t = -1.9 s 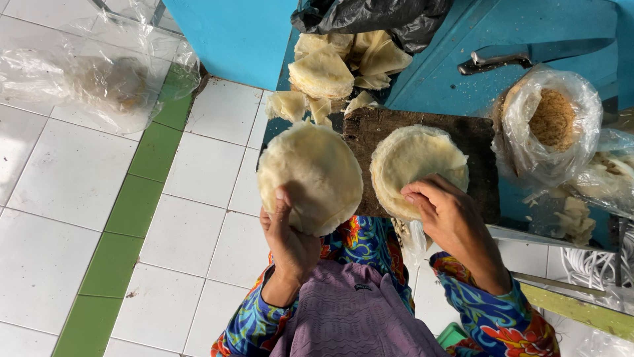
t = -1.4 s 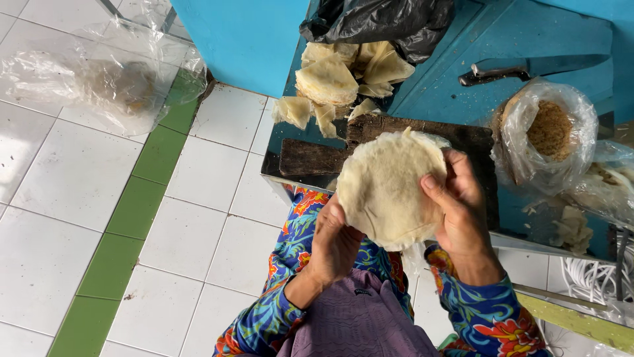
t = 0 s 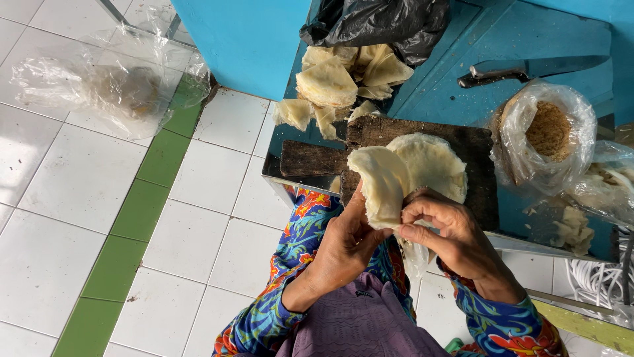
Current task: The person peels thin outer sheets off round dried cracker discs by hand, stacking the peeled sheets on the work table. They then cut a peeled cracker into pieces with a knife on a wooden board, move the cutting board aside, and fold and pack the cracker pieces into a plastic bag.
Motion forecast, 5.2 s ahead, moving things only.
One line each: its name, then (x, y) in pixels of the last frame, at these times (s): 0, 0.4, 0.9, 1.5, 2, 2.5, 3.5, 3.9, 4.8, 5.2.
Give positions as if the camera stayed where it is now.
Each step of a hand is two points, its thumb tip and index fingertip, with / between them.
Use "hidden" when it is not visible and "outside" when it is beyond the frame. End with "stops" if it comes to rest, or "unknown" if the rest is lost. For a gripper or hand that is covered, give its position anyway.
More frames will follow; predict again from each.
bunch of round pale cracker sheets: (381, 185) (382, 186) (372, 189) (363, 193) (348, 194) (355, 200) (361, 210) (343, 205) (353, 197) (365, 198)
left hand: (388, 233)/(369, 173) (379, 225)/(373, 183) (382, 232)/(374, 198) (358, 211)/(348, 193) (350, 209)/(343, 192) (360, 215)/(361, 209) (362, 214)/(354, 204) (357, 218)/(343, 208) (358, 209)/(340, 205) (358, 217)/(348, 198)
right hand: (402, 231)/(406, 229) (388, 228)/(392, 209) (391, 229)/(388, 223) (401, 195)/(390, 188) (374, 233)/(372, 220) (388, 218)/(379, 215) (401, 215)/(393, 208) (381, 245)/(385, 212) (379, 240)/(376, 216) (384, 226)/(382, 202)

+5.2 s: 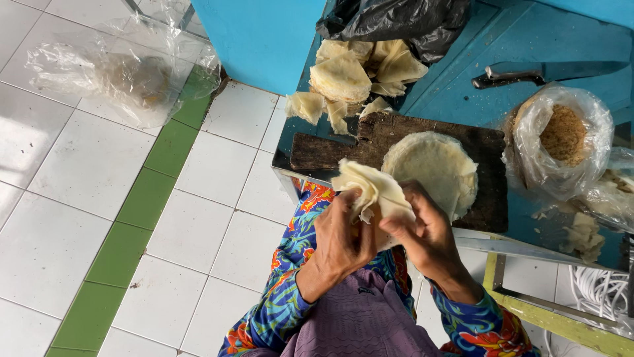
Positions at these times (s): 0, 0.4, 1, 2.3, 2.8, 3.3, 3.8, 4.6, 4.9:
bunch of round pale cracker sheets: (372, 195) (369, 187) (374, 190) (302, 188) (343, 194) (379, 186) (382, 199) (288, 206) (303, 200)
thin round cracker sheet: hidden hidden hidden hidden hidden hidden (416, 206) (533, 176) (451, 172)
left hand: (365, 213)/(356, 194) (371, 216)/(353, 189) (367, 215)/(352, 195) (268, 196)/(263, 177) (321, 196)/(315, 175) (359, 207)/(373, 195) (378, 215)/(370, 189) (261, 204)/(257, 193) (270, 200)/(266, 187)
right hand: (390, 224)/(389, 200) (391, 206)/(391, 181) (393, 199)/(399, 177) (452, 192)/(458, 177) (443, 207)/(464, 180) (394, 221)/(398, 211) (431, 196)/(426, 198) (541, 160)/(541, 149) (482, 158)/(478, 154)

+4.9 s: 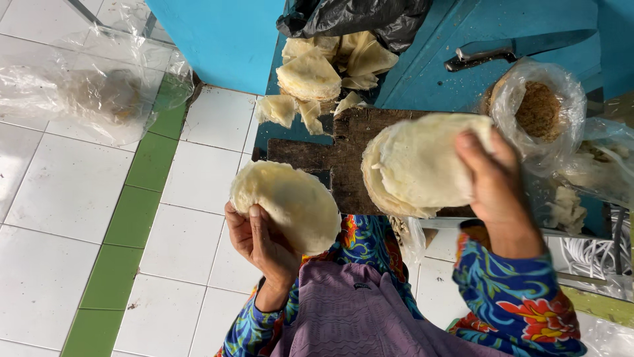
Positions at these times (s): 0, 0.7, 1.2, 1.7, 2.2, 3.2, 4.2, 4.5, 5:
bunch of round pale cracker sheets: (287, 205) (345, 202) (365, 188) (370, 180) (365, 171) (353, 196) (357, 205) (340, 205) (310, 213)
thin round cracker sheet: (434, 159) (413, 166) stops
thin round cracker sheet: hidden hidden hidden hidden hidden hidden hidden (397, 191) (451, 175)
left hand: (253, 209)/(247, 197) (326, 201)/(330, 185) (353, 207)/(355, 178) (377, 220)/(357, 170) (371, 220)/(358, 173) (356, 216)/(347, 197) (346, 218)/(343, 203) (324, 214)/(320, 205) (257, 228)/(257, 214)
right hand: (462, 142)/(458, 138) (394, 203)/(403, 174) (388, 227)/(389, 206) (397, 211)/(391, 202) (381, 220)/(385, 203) (372, 219)/(374, 189) (362, 207)/(368, 185) (405, 173)/(406, 173) (487, 148)/(488, 148)

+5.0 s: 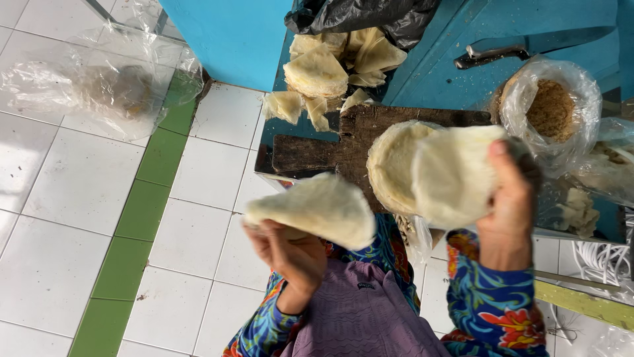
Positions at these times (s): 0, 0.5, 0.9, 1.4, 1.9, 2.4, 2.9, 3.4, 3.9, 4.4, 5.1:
bunch of round pale cracker sheets: (315, 210) (287, 209) (306, 205) (332, 199) (369, 187) (370, 190) (366, 190) (367, 190) (372, 199) (371, 206) (365, 214)
thin round cracker sheet: (459, 175) (419, 160) stops
left hand: (262, 223)/(263, 210) (245, 213)/(243, 194) (271, 201)/(272, 186) (304, 197)/(305, 185) (365, 212)/(365, 200) (367, 207)/(368, 205) (370, 210)/(369, 202) (362, 207)/(364, 199) (354, 211)/(358, 202) (362, 218)/(361, 217) (346, 228)/(345, 224)
right hand: (497, 147)/(498, 147) (452, 135)/(450, 137) (446, 160)/(449, 136) (414, 205)/(412, 186) (371, 217)/(386, 200) (389, 207)/(386, 203) (389, 212)/(384, 202) (381, 216)/(380, 203) (418, 185)/(409, 181) (391, 199)/(387, 187) (429, 173)/(429, 175)

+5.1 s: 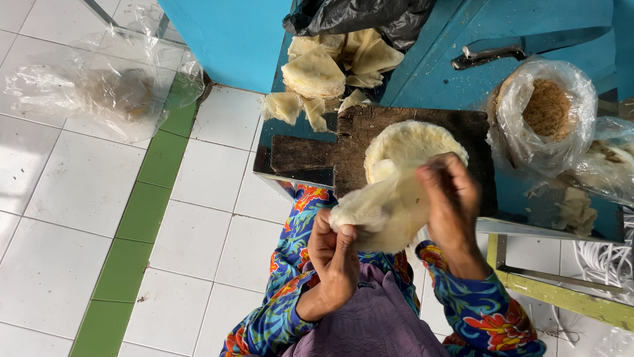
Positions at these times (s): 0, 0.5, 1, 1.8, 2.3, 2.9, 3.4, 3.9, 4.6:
bunch of round pale cracker sheets: (363, 214) (271, 208) (298, 199) (363, 180) (370, 191) (368, 200) (378, 212) (274, 207) (294, 191)
thin round cracker sheet: (404, 203) (476, 165) (415, 167) (417, 162) (417, 162) (417, 162) (417, 162) (417, 162) hidden
thin round cracker sheet: hidden hidden hidden hidden hidden hidden hidden (496, 169) (417, 167)
left hand: (344, 228)/(343, 224) (243, 221)/(245, 208) (268, 208)/(272, 191) (365, 211)/(367, 206) (338, 206)/(341, 194) (362, 205)/(367, 195) (375, 214)/(375, 201) (255, 197)/(266, 185) (284, 187)/(295, 174)
right hand: (426, 173)/(427, 175) (508, 141)/(507, 128) (445, 165)/(452, 140) (372, 218)/(377, 199) (403, 199)/(401, 189) (391, 212)/(387, 182) (409, 188)/(405, 181) (517, 133)/(509, 127) (449, 157)/(457, 141)

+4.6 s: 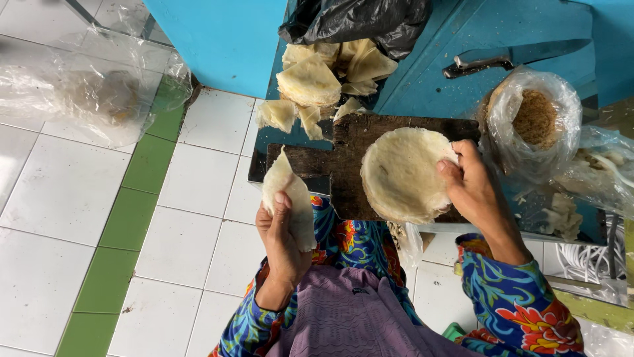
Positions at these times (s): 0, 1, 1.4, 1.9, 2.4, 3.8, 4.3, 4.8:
bunch of round pale cracker sheets: (289, 198) (472, 110) (442, 110) (406, 169) stops
black-handled kitchen knife: (515, 57) (515, 57) (515, 57) (515, 57) (515, 57) (420, 184) (411, 189) (408, 191)
left hand: (279, 194)/(290, 181) (456, 122)/(444, 107) (404, 159)/(416, 146) (371, 219)/(391, 199) (389, 238)/(405, 204) (395, 195)/(397, 156) (397, 191)/(400, 152) (400, 176)/(394, 133)
right hand: (441, 163)/(448, 147) (474, 124)/(488, 109) (453, 159)/(459, 153) (449, 204)/(436, 196) (475, 149)/(468, 133) (409, 252)/(437, 208) (397, 247)/(422, 202) (392, 253)/(417, 208)

